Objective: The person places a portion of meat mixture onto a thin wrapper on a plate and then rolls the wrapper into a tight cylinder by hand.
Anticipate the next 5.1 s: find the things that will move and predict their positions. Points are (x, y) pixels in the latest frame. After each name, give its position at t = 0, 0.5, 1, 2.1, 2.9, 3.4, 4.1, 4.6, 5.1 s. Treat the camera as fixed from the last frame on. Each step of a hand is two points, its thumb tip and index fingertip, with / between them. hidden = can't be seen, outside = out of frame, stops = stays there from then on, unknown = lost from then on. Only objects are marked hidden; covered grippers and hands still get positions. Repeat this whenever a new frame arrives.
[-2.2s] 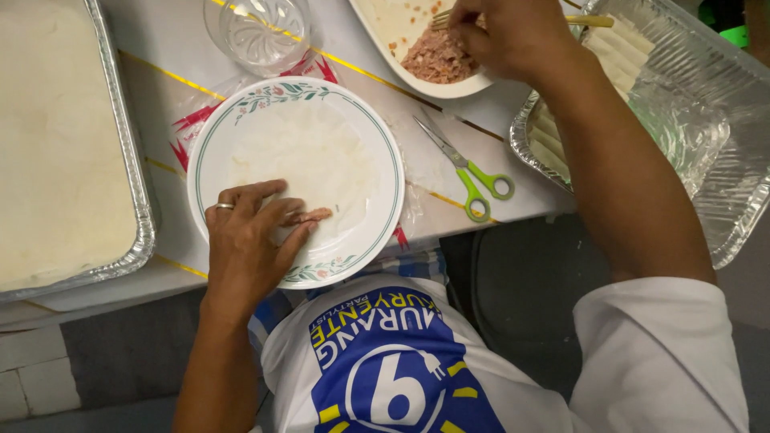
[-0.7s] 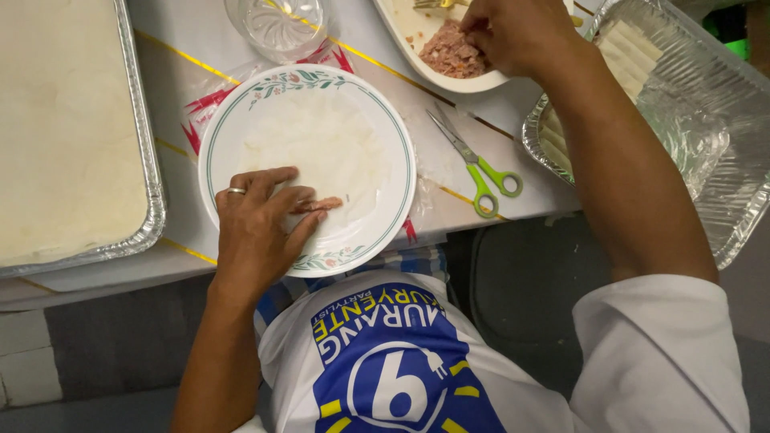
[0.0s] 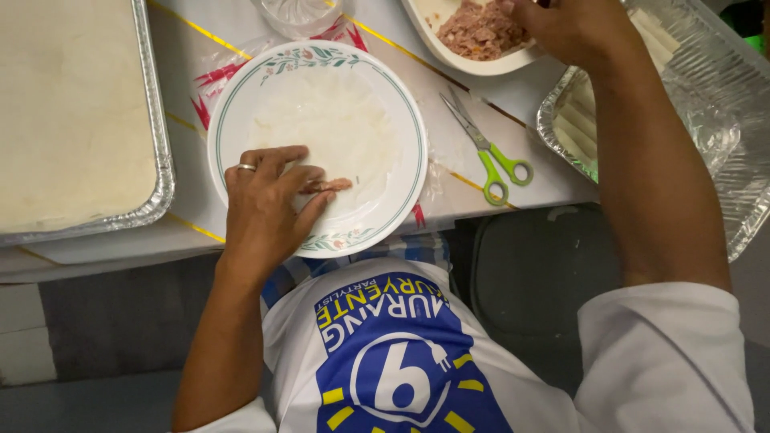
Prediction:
left hand: (327, 195)/(318, 178) (328, 186)/(314, 167) (329, 187)/(316, 168) (331, 182)/(324, 171) (335, 180)/(327, 175) (337, 176)/(325, 173) (335, 177)/(324, 175) (329, 184)/(322, 169) (330, 185)/(321, 172)
right hand: (510, 3)/outside (391, 150)/(386, 142) (362, 168)/(348, 162) (360, 169)/(353, 165) (373, 166)/(363, 158) (367, 173)/(355, 166) (350, 178)/(349, 160) (352, 180)/(344, 159) (366, 167)/(352, 155)

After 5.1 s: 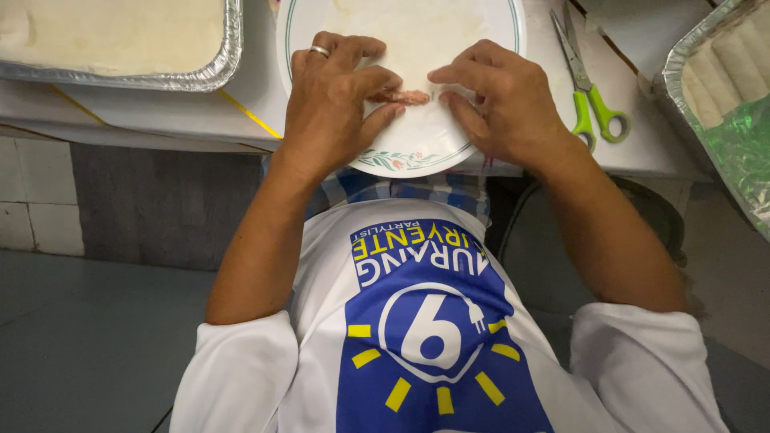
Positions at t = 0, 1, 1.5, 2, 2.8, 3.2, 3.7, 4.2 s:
strip of pink meat filling: (404, 96) (399, 101) (397, 101) (406, 101) (401, 99) (385, 97) (390, 97) (403, 96)
left hand: (400, 109)/(394, 91) (397, 102)/(393, 95) (396, 102)/(393, 95) (397, 104)/(392, 96) (384, 125)/(392, 84) (374, 110)/(378, 93) (383, 104)/(381, 94) (383, 122)/(385, 77)
right hand: (444, 96)/(433, 78) (410, 103)/(410, 92) (404, 106)/(406, 91) (431, 113)/(431, 81) (425, 110)/(424, 85) (400, 102)/(396, 93) (408, 104)/(407, 86) (446, 131)/(447, 76)

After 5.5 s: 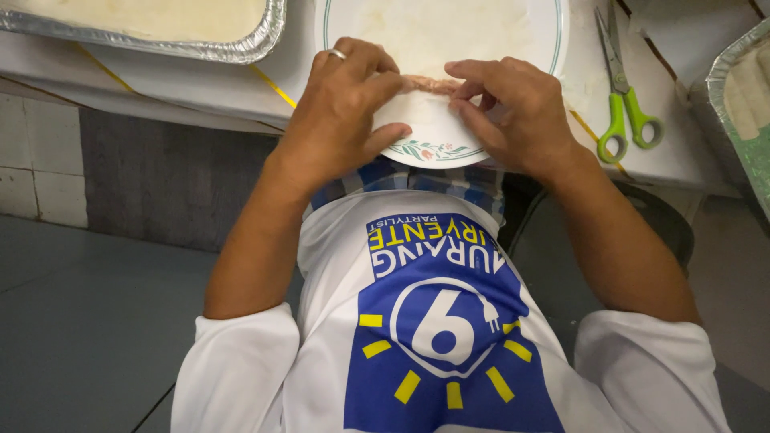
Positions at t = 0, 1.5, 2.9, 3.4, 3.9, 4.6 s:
thin spring roll wrapper: (448, 36) (451, 42) (455, 38) (452, 47) (450, 51) (451, 55)
strip of pink meat filling: (428, 84) (429, 88) (439, 85) (435, 89) (433, 87) (446, 94)
left hand: (404, 133)/(405, 87) (405, 65)/(431, 47) (407, 78)/(433, 56) (418, 79)/(433, 61) (418, 74)/(429, 55) (440, 82)/(426, 92)
right hand: (454, 103)/(450, 69) (453, 93)/(449, 71) (455, 107)/(459, 72) (452, 91)/(457, 83) (454, 83)/(461, 79) (458, 79)/(465, 72)

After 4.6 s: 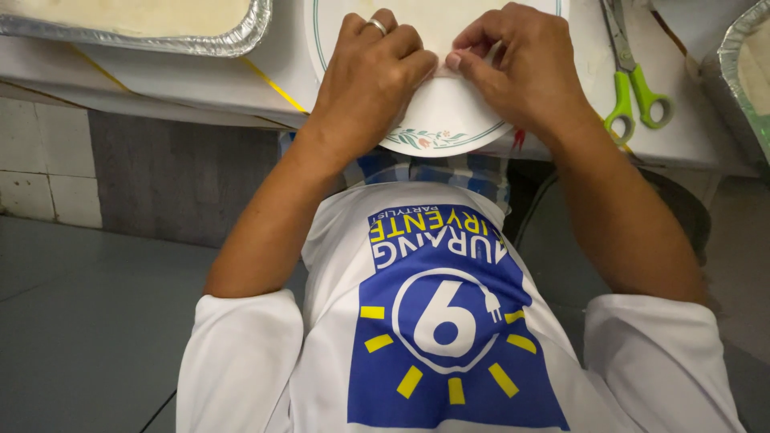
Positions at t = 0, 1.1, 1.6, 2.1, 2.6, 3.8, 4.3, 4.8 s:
strip of pink meat filling: (440, 72) (438, 73) (427, 70) (424, 67) (432, 68) (450, 75) stops
left hand: (432, 58)/(418, 69) (424, 64)/(420, 65) (409, 71)/(404, 64) (404, 72)/(392, 70) (403, 79)/(400, 62) (438, 73)/(443, 67) stops
right hand: (452, 56)/(459, 47) (445, 79)/(451, 47) (434, 77)/(445, 54) (436, 84)/(444, 48) (509, 50)/(525, 4) (483, 4)/outside outside (480, 55)/outside

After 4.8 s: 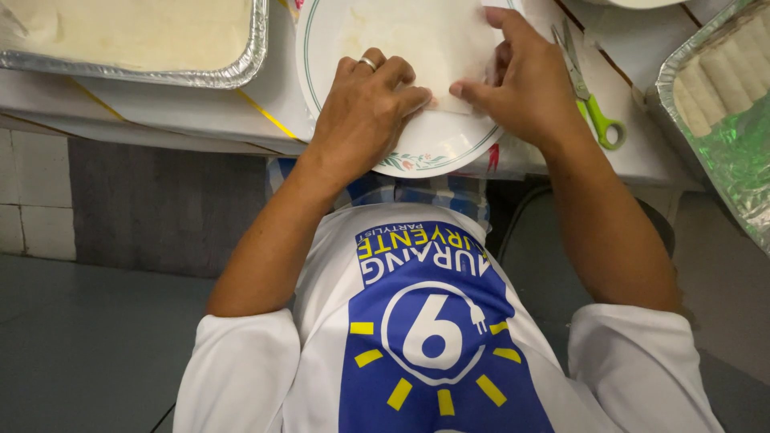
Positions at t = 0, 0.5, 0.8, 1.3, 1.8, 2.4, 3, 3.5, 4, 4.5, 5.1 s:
thin spring roll wrapper: (419, 55) (416, 55) (416, 56) (403, 55) (400, 54) (398, 54) (401, 52) (397, 52) stops
left hand: (418, 100)/(424, 99) (422, 103)/(422, 101) (425, 102)/(425, 98) (423, 102)/(428, 101) (417, 100)/(420, 95) (408, 111)/(424, 47) (407, 104)/(397, 97) (408, 102)/(399, 100) (404, 105)/(396, 100) (403, 105)/(401, 94) (404, 113)/(399, 99)
right hand: (456, 86)/(484, 17) (450, 96)/(472, 11) (447, 107)/(473, 11) (435, 84)/(456, 18) (434, 76)/(432, 45) (440, 83)/(426, 60) (436, 81)/(431, 58) (430, 65)/(425, 25) (428, 61)/(423, 18) (420, 72)/(423, 12) (430, 68)/(424, 52)

